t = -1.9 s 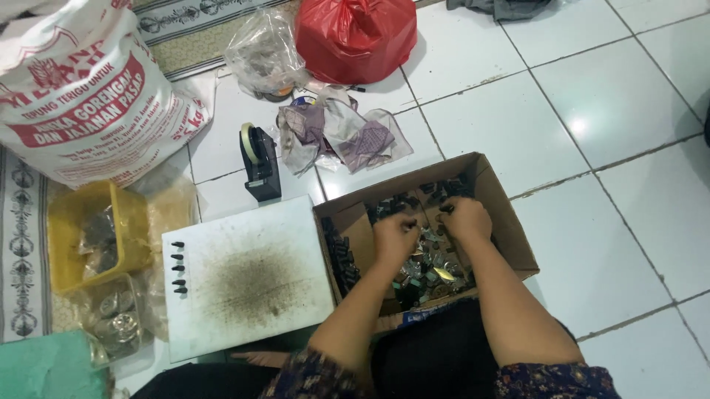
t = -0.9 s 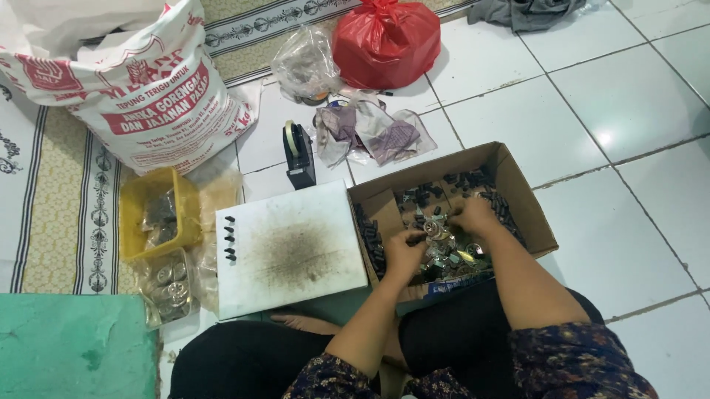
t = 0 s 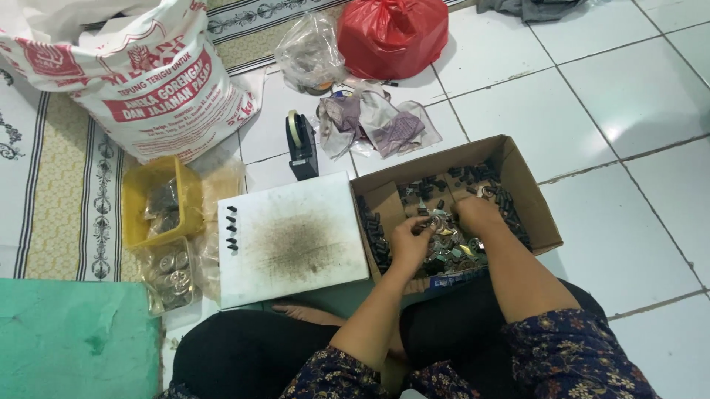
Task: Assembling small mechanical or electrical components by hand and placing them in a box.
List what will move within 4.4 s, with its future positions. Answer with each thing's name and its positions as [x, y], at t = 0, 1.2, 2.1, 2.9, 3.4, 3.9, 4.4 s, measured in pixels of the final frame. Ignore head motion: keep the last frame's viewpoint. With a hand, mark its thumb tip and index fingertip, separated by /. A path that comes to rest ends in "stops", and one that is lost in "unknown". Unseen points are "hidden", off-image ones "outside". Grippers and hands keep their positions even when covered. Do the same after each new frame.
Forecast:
small black plastic component: [419, 228] [422, 227] [425, 222] [425, 219] [416, 225] [409, 203] [397, 214]
left hand: [434, 228]/[430, 220] [432, 231]/[425, 223] [425, 222]/[421, 219] [430, 220]/[424, 216] [433, 222]/[423, 222] [422, 201]/[410, 199] [413, 211]/[404, 204]
right hand: [464, 217]/[465, 221] [435, 230]/[431, 222] [432, 227]/[431, 215] [437, 225]/[432, 210] [481, 207]/[478, 195] [424, 232]/[422, 233] [431, 203]/[431, 200]

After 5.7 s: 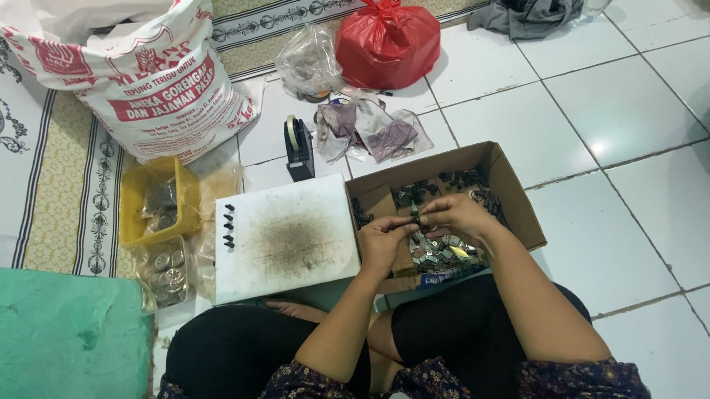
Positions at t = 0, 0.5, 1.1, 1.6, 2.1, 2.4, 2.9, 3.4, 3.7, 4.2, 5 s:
small black plastic component: [415, 221] [415, 220] [414, 216] [415, 214] [413, 221] [391, 199] [261, 203] [245, 205] [241, 204] [268, 198] [238, 213]
left hand: [417, 224]/[413, 217] [415, 222]/[411, 215] [414, 218]/[409, 212] [417, 219]/[411, 213] [418, 224]/[411, 218] [386, 202]/[380, 195] [242, 214]/[238, 204] [197, 205]/[192, 192] [202, 202]/[198, 188] [243, 201]/[240, 185] [437, 219]/[440, 212]
right hand: [420, 223]/[419, 216] [417, 220]/[416, 212] [417, 212]/[414, 203] [419, 215]/[415, 205] [414, 222]/[412, 213] [388, 200]/[388, 194] [240, 217]/[245, 204] [225, 212]/[221, 206] [223, 211]/[218, 205] [255, 205]/[252, 199] [480, 197]/[480, 189]

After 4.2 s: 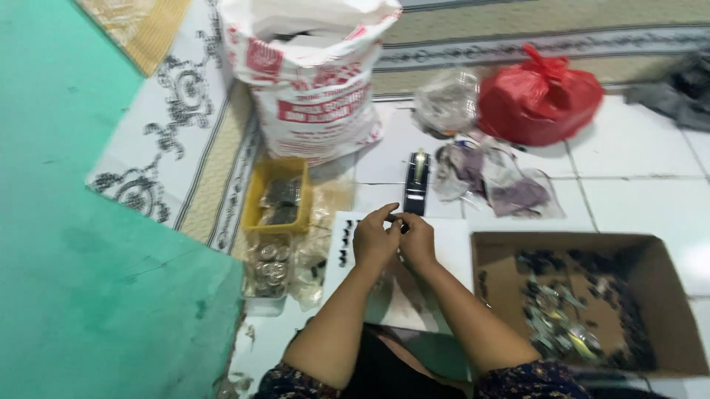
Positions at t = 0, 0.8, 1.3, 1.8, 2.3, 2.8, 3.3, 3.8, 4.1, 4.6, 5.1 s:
small black plastic component: [397, 221] [370, 226] stops
small black plastic component: hidden hidden hidden [574, 257] [552, 266] [542, 271] [563, 275] [576, 281] [540, 277] [538, 277] [539, 286]
left hand: [397, 222]/[396, 206] [581, 297]/[584, 290] [575, 275]/[574, 268] [592, 256]/[580, 255] [569, 266]/[560, 261] [565, 275]/[551, 269] [569, 272]/[556, 266] [583, 285]/[570, 273] [564, 281]/[551, 272] [554, 284]/[545, 275] [561, 292]/[549, 282]
right hand: [393, 226]/[390, 219] [635, 288]/[635, 278] [602, 273]/[603, 263] [592, 263]/[588, 257] [602, 275]/[598, 270] [576, 273]/[575, 268] [577, 282]/[575, 272] [590, 293]/[589, 283] [582, 288]/[586, 278] [588, 286]/[587, 279] [586, 295]/[586, 291]

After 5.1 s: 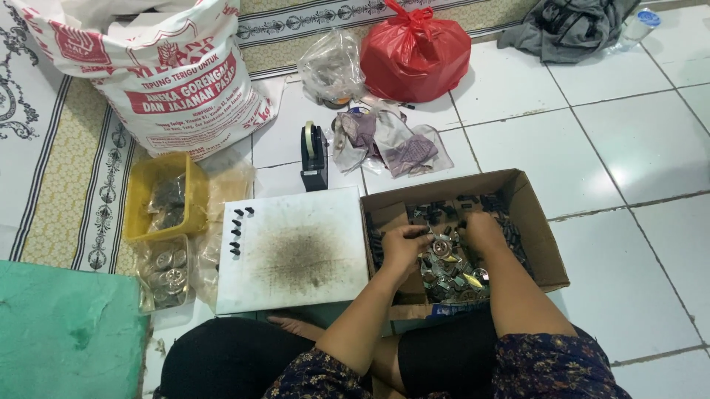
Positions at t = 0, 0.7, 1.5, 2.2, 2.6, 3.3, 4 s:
small black plastic component: [416, 234] [424, 234] [422, 231] [425, 245] [426, 252] [422, 243] [333, 218]
left hand: [433, 235]/[426, 228] [440, 235]/[432, 228] [424, 242]/[397, 202] [430, 261]/[414, 206] [430, 269]/[416, 213] [425, 264]/[399, 210] [328, 239]/[306, 189]
right hand: [466, 232]/[467, 229] [450, 222]/[453, 215] [430, 232]/[431, 224] [429, 255]/[427, 247] [426, 262]/[430, 255] [423, 248]/[422, 248] [325, 231]/[328, 219]

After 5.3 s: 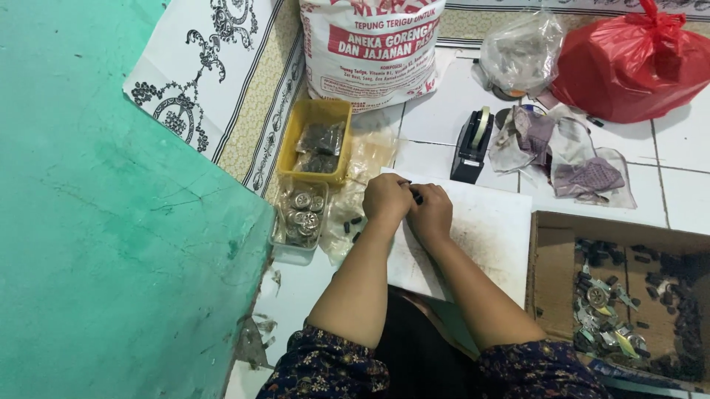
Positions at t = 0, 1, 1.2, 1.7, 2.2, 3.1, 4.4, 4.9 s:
small black plastic component: hidden hidden hidden hidden [619, 247] [603, 254] [652, 285] [610, 285]
left hand: [404, 187]/[406, 184] [657, 279]/[651, 272] [633, 283]/[634, 279] [626, 266]/[627, 263] [633, 252]/[624, 245] [618, 257]/[599, 249] [653, 279]/[641, 276] [626, 290]/[610, 280]
right hand: [405, 192]/[410, 188] outside [703, 307]/[704, 293] [660, 288]/[651, 278] [656, 287]/[653, 283] [615, 273]/[615, 267] [668, 292]/[671, 278] [648, 314]/[643, 300]

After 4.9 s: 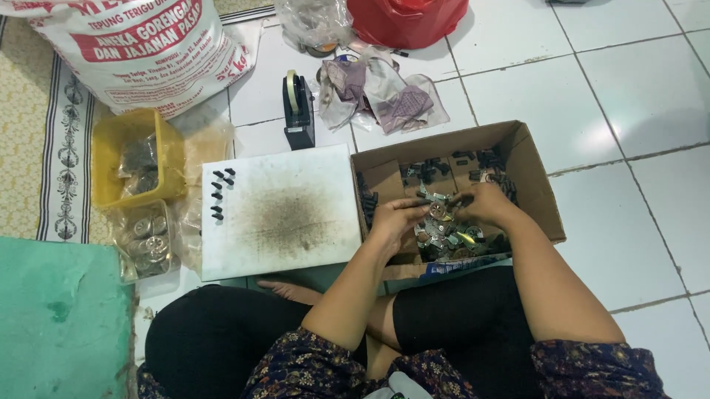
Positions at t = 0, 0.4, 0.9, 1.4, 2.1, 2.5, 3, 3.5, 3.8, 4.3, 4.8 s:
small black plastic component: [419, 206] [418, 207] [416, 207] [419, 207] [427, 198] [429, 200] [430, 199] [437, 197] [437, 198] [438, 204] [436, 196]
left hand: [428, 206]/[422, 201] [430, 207]/[424, 204] [425, 204]/[422, 201] [428, 205]/[423, 199] [428, 201]/[425, 198] [427, 202]/[424, 199] [427, 200]/[421, 195] [435, 199]/[430, 190] [436, 201]/[429, 192] [438, 207]/[431, 198] [437, 199]/[435, 195]
right hand: [456, 218]/[453, 207] [472, 220]/[474, 217] [461, 225]/[464, 219] [448, 206]/[449, 202] [441, 198]/[440, 190] [440, 200]/[439, 196] [432, 202]/[436, 198] [441, 197]/[443, 191] [440, 198]/[441, 194] [442, 208]/[442, 204] [453, 194]/[452, 185]

